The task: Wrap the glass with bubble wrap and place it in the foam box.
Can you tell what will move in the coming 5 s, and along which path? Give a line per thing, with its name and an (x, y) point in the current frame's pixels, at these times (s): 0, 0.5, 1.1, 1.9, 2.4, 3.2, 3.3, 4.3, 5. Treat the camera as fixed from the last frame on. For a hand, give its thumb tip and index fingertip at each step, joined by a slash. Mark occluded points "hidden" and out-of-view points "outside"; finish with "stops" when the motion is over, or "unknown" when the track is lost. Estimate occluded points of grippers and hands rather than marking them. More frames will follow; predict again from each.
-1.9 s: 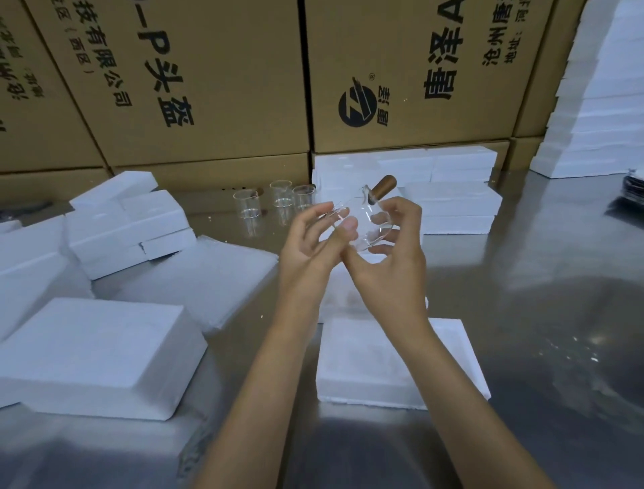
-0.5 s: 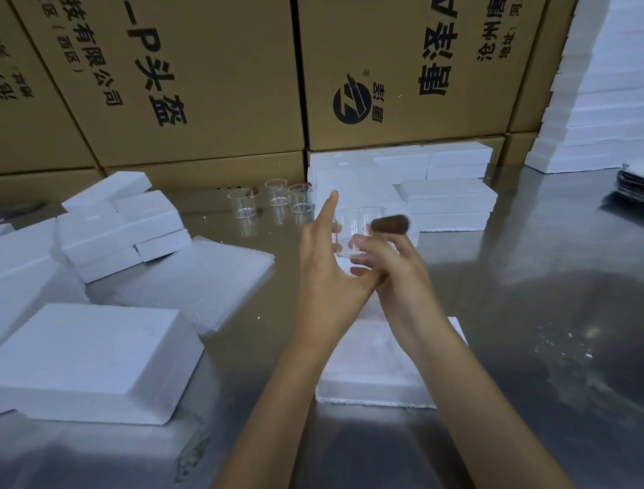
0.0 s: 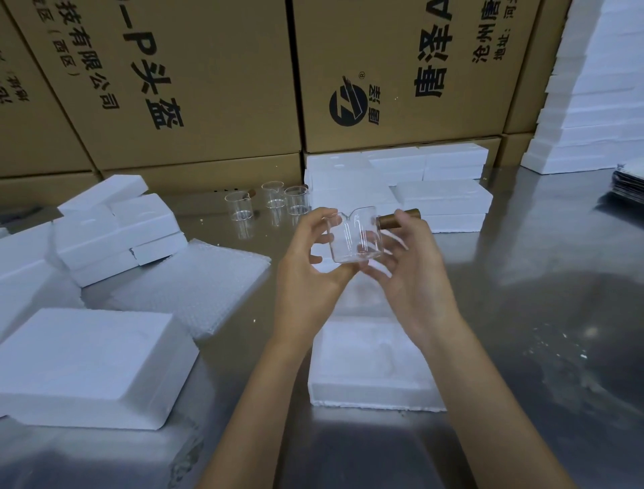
glass cup with wooden handle: (354, 235) (361, 236) (346, 229) (357, 224) (363, 229) (363, 227) (356, 222) (327, 245) (373, 212)
bubble wrap sheet: (194, 284) (194, 284) (194, 284) (194, 284) (197, 272) (225, 258) (237, 258) (323, 252) (363, 220)
left hand: (365, 258)/(337, 212) (375, 272)/(343, 212) (355, 246)/(328, 211) (301, 262)/(284, 229) (220, 292)/(212, 299) (228, 252)/(231, 265) (241, 246)/(245, 257) (300, 227)/(312, 233) (282, 234)/(285, 210)
right hand: (391, 216)/(372, 227) (395, 230)/(391, 231) (378, 239)/(370, 237) (374, 240)/(361, 259) (377, 244)/(367, 260) (377, 243)/(367, 258) (373, 240)/(363, 255) (346, 269)/(352, 278) (371, 249)/(347, 240)

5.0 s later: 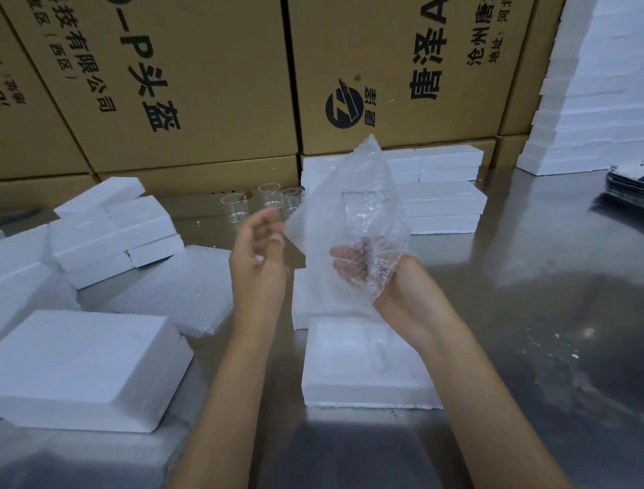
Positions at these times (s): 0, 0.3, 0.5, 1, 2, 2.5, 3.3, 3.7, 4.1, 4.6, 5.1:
glass cup with wooden handle: (366, 214) (343, 216) (352, 210) (327, 221) (277, 223) (319, 242) (328, 266) (328, 266) (327, 269) (321, 279) (328, 272)
bubble wrap sheet: (352, 222) (348, 238) (372, 247) (359, 259) (313, 220) (350, 221) (338, 259) (334, 257) (331, 270) (325, 281) (340, 273)
left hand: (276, 236)/(279, 212) (291, 237)/(307, 243) (312, 255)/(303, 279) (322, 256)/(316, 208) (284, 219)/(284, 200) (336, 259)/(306, 227) (325, 253)/(320, 260) (323, 264)/(333, 249) (325, 264)/(335, 248) (303, 260)/(327, 265) (329, 281)/(338, 273)
right hand: (364, 251)/(341, 242) (347, 256)/(333, 250) (363, 249)/(342, 249) (355, 282)/(347, 274) (368, 222)/(357, 249) (376, 232)/(371, 229) (346, 266)/(342, 271) (346, 265)/(341, 248) (343, 273)/(336, 283) (346, 284)/(335, 281) (357, 271)/(341, 270)

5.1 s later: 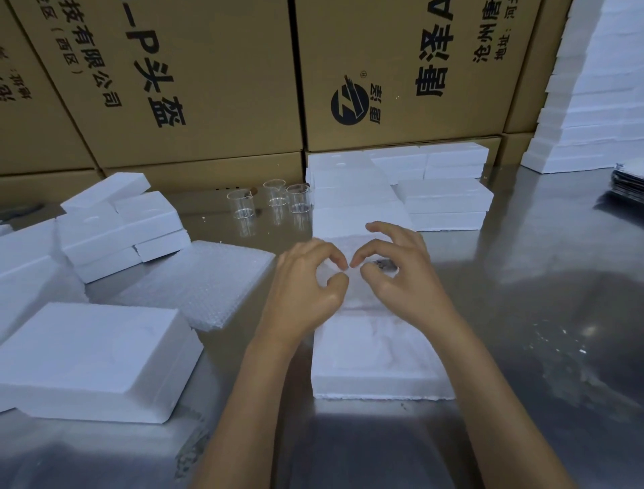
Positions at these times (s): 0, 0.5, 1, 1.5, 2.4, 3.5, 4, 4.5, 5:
glass cup with wooden handle: (337, 267) (340, 263) (355, 307) (352, 331) (354, 328) hidden hidden hidden hidden
bubble wrap sheet: (350, 267) (351, 263) (367, 307) (365, 332) (366, 328) hidden hidden hidden hidden
white foam box base: (381, 357) (381, 357) (381, 357) (381, 357) (381, 357) (388, 372) (386, 361) (412, 354) (439, 346)
white foam box lid: (357, 297) (357, 297) (357, 297) (357, 297) (368, 276) (397, 332) (393, 318) (416, 307) (448, 300)
left hand: (338, 276)/(347, 268) (359, 281)/(336, 237) (380, 337)/(360, 274) (375, 341)/(360, 301) (297, 267)/(300, 256) (324, 317)/(324, 289) (322, 299)/(320, 267) (362, 295)/(336, 262) (390, 283)/(363, 253)
right hand: (366, 266)/(350, 265) (364, 257)/(370, 254) (389, 296)/(401, 295) (378, 325)/(393, 325) (433, 253)/(422, 249) (440, 300)/(443, 285) (432, 285)/(434, 275) (468, 281)/(454, 269) (493, 281)/(489, 267)

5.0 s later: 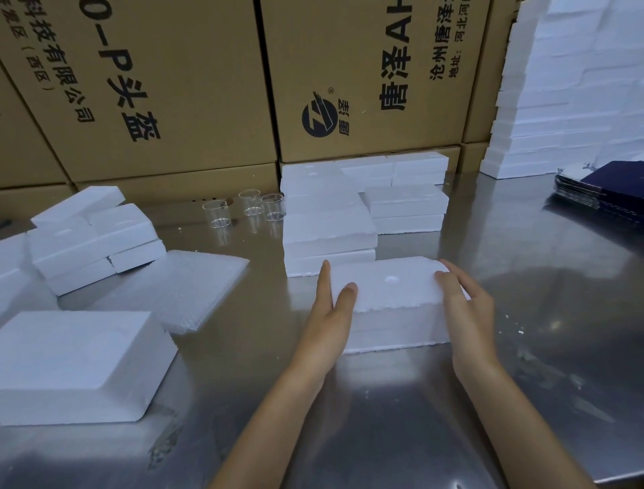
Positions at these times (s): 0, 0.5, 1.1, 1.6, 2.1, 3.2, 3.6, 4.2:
white foam box base: (396, 334) (398, 331) (383, 333) (429, 327) (464, 277) (415, 220) (422, 212) (422, 212)
white foam box lid: (393, 287) (393, 286) (375, 288) (426, 282) (461, 242) (411, 196) (418, 191) (418, 191)
left hand: (350, 279)/(327, 253) (347, 280)/(325, 258) (329, 280)/(311, 264) (393, 282)/(360, 262) (431, 237)/(402, 228) (388, 192)/(369, 196) (407, 195)/(383, 179) (378, 169)/(370, 173)
right hand: (440, 273)/(435, 260) (434, 275)/(430, 259) (422, 280)/(421, 281) (466, 278)/(479, 266) (472, 234)/(501, 227) (424, 187)/(441, 184) (451, 180)/(448, 183) (416, 177)/(427, 187)

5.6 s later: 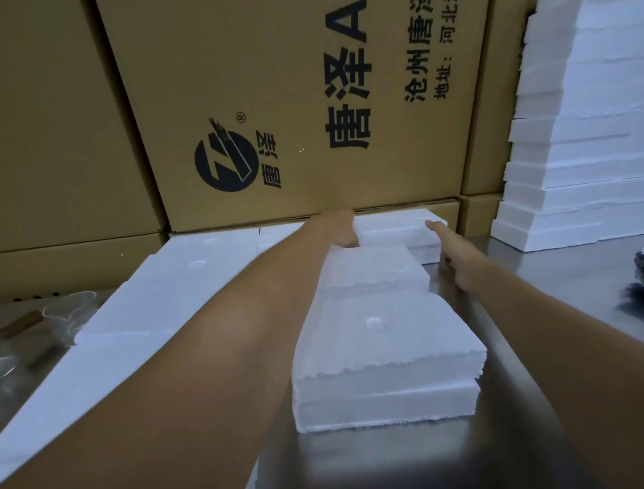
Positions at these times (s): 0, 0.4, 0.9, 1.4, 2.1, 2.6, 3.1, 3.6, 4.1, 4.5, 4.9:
white foam box base: (411, 252) (417, 258) (417, 253) (386, 209) hidden hidden hidden hidden hidden hidden hidden
white foam box lid: (399, 225) (408, 230) (412, 224) (382, 163) hidden hidden hidden hidden hidden hidden hidden
glass cup with wooden handle: (108, 330) (108, 330) (108, 330) (108, 330) (108, 330) (108, 330) (108, 330) (108, 330) (108, 330) (108, 330) (114, 318)
left hand: (356, 249)/(349, 228) (354, 236)/(363, 219) (368, 250)/(366, 220) (328, 204)/(323, 146) unknown
right hand: (424, 218)/(434, 237) (436, 223)/(442, 240) (440, 219)/(446, 235) (428, 152)/(431, 180) unknown

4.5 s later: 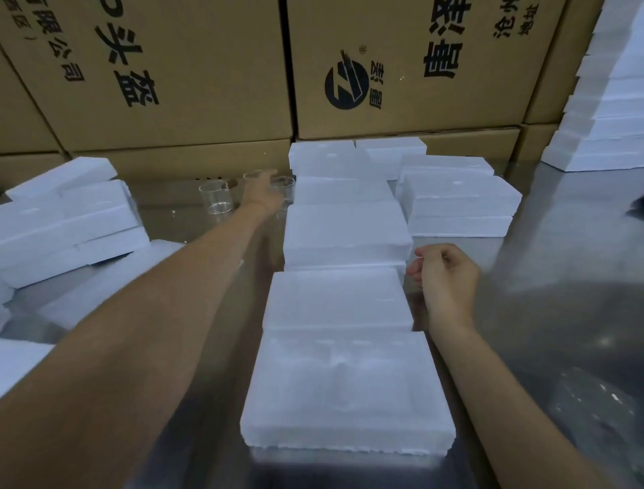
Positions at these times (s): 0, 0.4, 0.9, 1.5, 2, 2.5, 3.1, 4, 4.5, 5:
glass cup with wooden handle: (283, 190) (285, 185) (268, 185) (302, 213) (306, 237) (331, 239) (321, 248) (321, 260) (316, 264) (321, 266)
left hand: (275, 196)/(276, 174) (282, 194)/(278, 173) (266, 187)/(268, 184) (287, 215)/(278, 210) (261, 229)/(279, 222) (323, 277)/(278, 203) (305, 280)/(272, 206) (314, 291)/(291, 221) (313, 294)/(285, 234) (333, 309)/(294, 231)
right hand: (428, 258)/(417, 256) (428, 257)/(414, 258) (427, 256)/(415, 258) (299, 257)/(318, 197) (263, 266)/(314, 216) (347, 249)/(319, 232) (279, 281)/(345, 228) (309, 279)/(328, 240) (355, 240)/(349, 240) (363, 259)/(356, 254)

